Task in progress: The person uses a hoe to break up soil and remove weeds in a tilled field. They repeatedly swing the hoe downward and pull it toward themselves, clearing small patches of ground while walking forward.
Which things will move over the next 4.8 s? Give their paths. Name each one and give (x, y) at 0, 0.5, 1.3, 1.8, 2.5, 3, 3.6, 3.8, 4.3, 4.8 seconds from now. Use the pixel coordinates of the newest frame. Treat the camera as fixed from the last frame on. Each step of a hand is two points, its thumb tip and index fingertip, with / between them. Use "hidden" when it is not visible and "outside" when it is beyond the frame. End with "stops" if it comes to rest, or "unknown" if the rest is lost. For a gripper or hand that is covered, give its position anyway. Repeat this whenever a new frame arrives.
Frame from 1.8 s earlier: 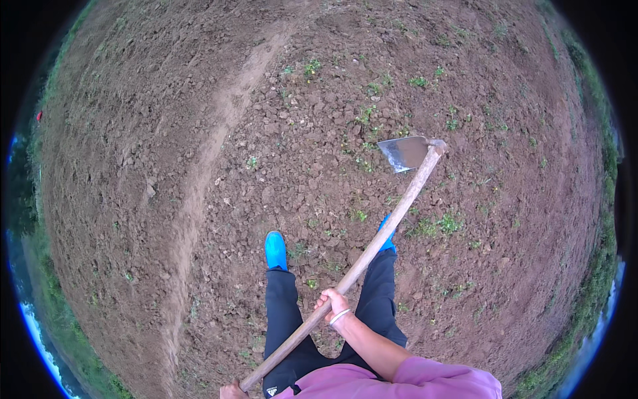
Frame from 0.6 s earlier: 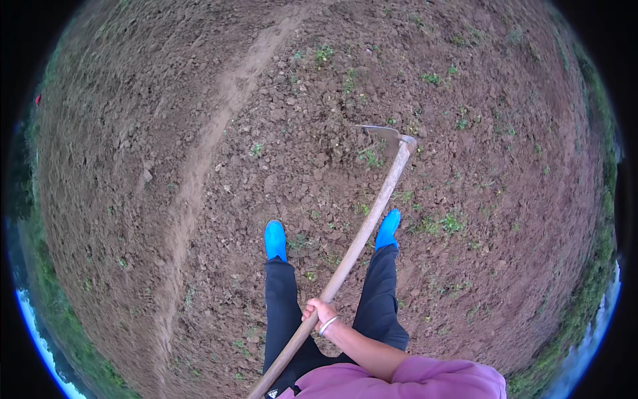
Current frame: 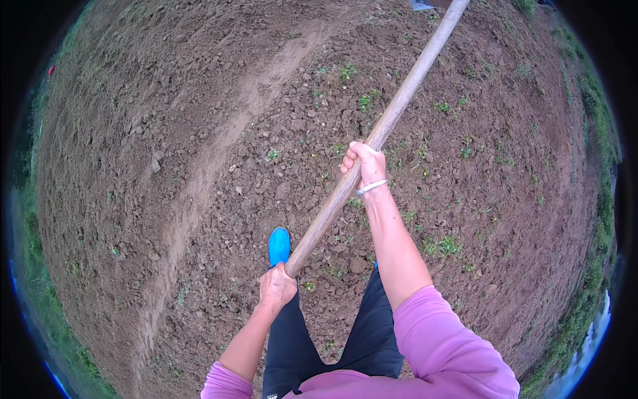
wooden-handled hoe: (389, 120) (349, 206) (393, 181) (364, 255) (481, 310) (372, 331) (480, 344) (459, 338) (458, 359) (411, 367)
left hand: (287, 279)/(282, 274) (273, 386)/(265, 382) (285, 327)/(281, 323) outside (302, 324)/(301, 317) (168, 388)/(157, 381) (357, 372)/(355, 364) (326, 386)/(322, 378) (315, 378)/(311, 373) outside/(252, 395)
right hand: (354, 146)/(357, 149) (305, 279)/(308, 284) (371, 186)/(373, 193) (313, 300)/(316, 304) (480, 294)/(477, 295) (311, 345)/(311, 349) (471, 333)/(468, 334) (441, 327)/(440, 330) (438, 352)/(436, 355) (384, 359)/(384, 362)

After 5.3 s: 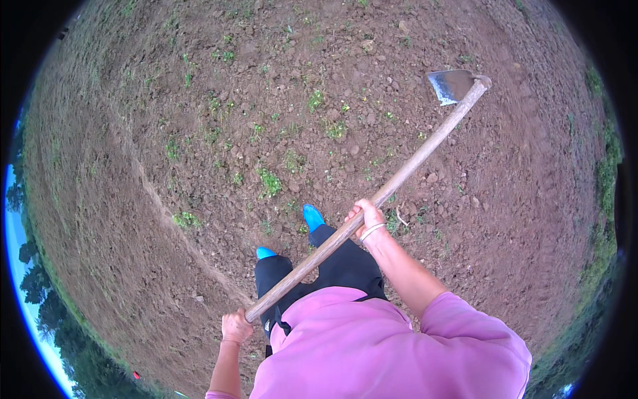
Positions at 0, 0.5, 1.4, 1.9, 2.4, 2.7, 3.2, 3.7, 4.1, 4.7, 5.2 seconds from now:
wooden-handled hoe: (389, 188) (318, 235) (288, 378) (277, 367) (277, 367) (277, 367) (277, 367) (303, 361) (308, 328) (303, 326) (295, 325)
left hand: (248, 321)/(243, 317) (211, 330)/(204, 329) (267, 380)/(249, 369) (254, 369)/(244, 358) (233, 356)/(229, 355) (224, 357)/(223, 351) (192, 359)/(196, 345) outside outside outside outside
right hand: (357, 201)/(359, 207) (323, 213)/(331, 212) (174, 299)/(167, 292) (154, 301)/(147, 288) (147, 283)/(145, 271) (143, 279)/(140, 268) (181, 342)/(172, 315) (229, 361)/(224, 355) (239, 357)/(229, 357) (243, 352)/(227, 352) (235, 350)/(223, 351)

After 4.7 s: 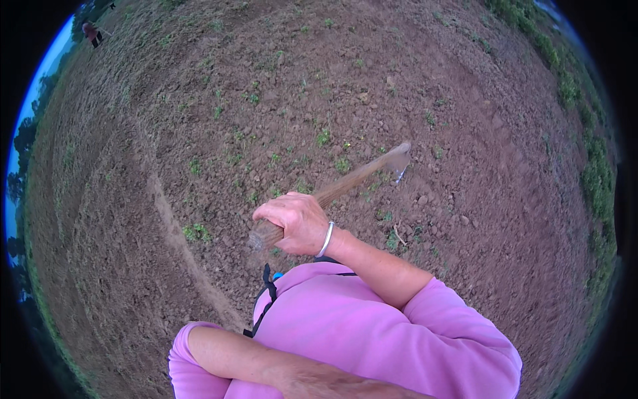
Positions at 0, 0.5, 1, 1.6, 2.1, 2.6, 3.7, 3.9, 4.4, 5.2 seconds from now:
wooden-handled hoe: (339, 187) (333, 183) (326, 182) (323, 182) (320, 186) (334, 190) (405, 213) (423, 208) (419, 180) (460, 109)
left hand: outside outside outside outside outside (282, 245)/(269, 231) (382, 282)/(373, 279) (411, 282)/(397, 280) (429, 283)/(414, 281) (411, 182)/(402, 179)
right hand: (275, 232)/(262, 218) (268, 228)/(260, 215) (263, 226)/(254, 211) (260, 226)/(250, 211) (260, 228)/(251, 213) (297, 224)/(292, 206) (421, 202)/(412, 208) (407, 210)/(398, 217) (393, 184)/(392, 187) (451, 109)/(453, 113)

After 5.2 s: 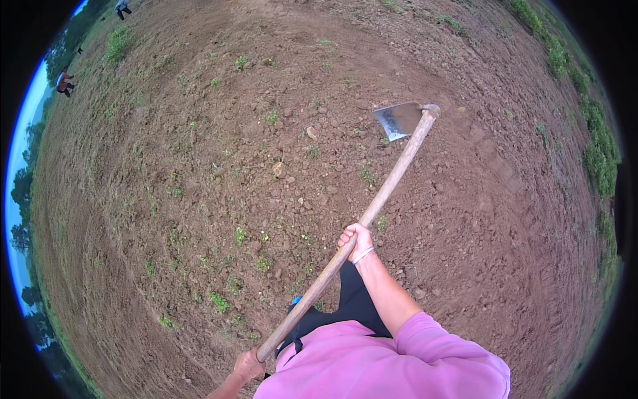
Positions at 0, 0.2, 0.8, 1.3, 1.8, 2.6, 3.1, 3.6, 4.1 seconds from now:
wooden-handled hoe: (369, 216) (405, 135) (393, 154) (378, 200) (391, 123) (373, 199) (326, 203) (322, 253) (271, 206)
left hand: (264, 361)/(259, 354) (320, 257)/(315, 251) (360, 230)/(353, 230) (299, 333)/(294, 330) (337, 241)/(332, 238) (303, 338)/(298, 338) (317, 322)/(315, 322) (291, 395)/(286, 393) (261, 332)/(261, 328)
right hand: (350, 225)/(354, 231) (405, 121)/(406, 125) (370, 181)/(372, 184) (350, 230)/(353, 233) (376, 134)/(379, 136) (342, 235)/(346, 239) (319, 213)/(320, 215) (302, 304)/(304, 306) (265, 221)/(267, 223)

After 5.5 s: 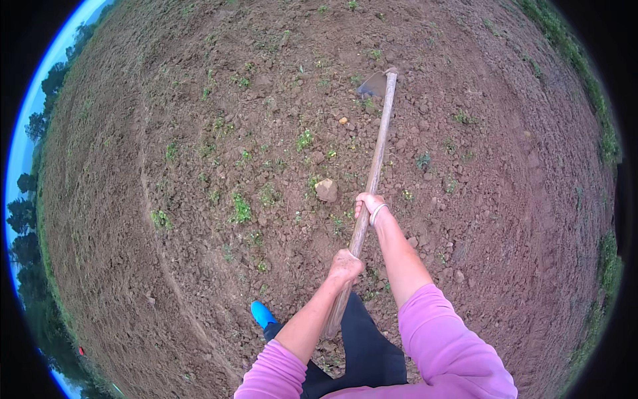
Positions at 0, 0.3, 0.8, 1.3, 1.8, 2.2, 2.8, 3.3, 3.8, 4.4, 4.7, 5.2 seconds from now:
wooden-handled hoe: (374, 180) (345, 249) (329, 232) (304, 186) (298, 270) (288, 219) (254, 247) (268, 276) (199, 220) (254, 300) (233, 277) (151, 240)
left hand: (359, 267)/(354, 268) (272, 383)/(267, 377) (246, 374)/(243, 369) (285, 280)/(288, 278) outside/(233, 397) (237, 351)/(234, 347) (248, 360)/(247, 357) outside (219, 320)/(220, 316) outside outside (204, 333)/(205, 329)
right hand: (359, 193)/(360, 196) (298, 308)/(301, 312) (282, 283)/(285, 289) (294, 209)/(294, 211) (273, 303)/(273, 311) (251, 261)/(257, 261) (245, 284)/(246, 287) (247, 322)/(252, 325) (198, 250)/(199, 252) (239, 336)/(244, 342) (221, 327)/(227, 330) (156, 264)/(159, 263)

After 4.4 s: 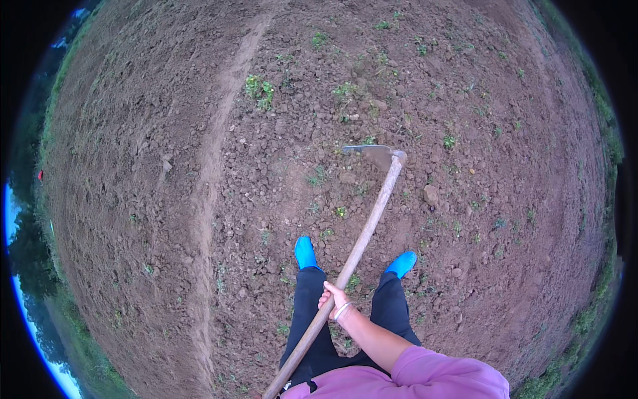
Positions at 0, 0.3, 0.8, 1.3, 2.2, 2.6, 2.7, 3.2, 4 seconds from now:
wooden-handled hoe: (358, 249) (372, 218) (341, 115) (336, 217) (272, 135) (303, 207) (311, 211) (328, 245) (283, 357)
left hand: outside (278, 381)/(271, 377) (303, 265)/(301, 259) (296, 389)/(289, 384) (290, 248)/(290, 245) (321, 342)/(315, 339) (324, 381)/(316, 378) outside outside/(266, 368)
right hand: (326, 282)/(328, 290) (328, 266)/(334, 272) (318, 145)/(321, 148) (301, 290)/(305, 295) (260, 171)/(265, 172) (297, 280)/(302, 282) (299, 322)/(305, 323) (308, 313)/(313, 315) (400, 349)/(402, 349)

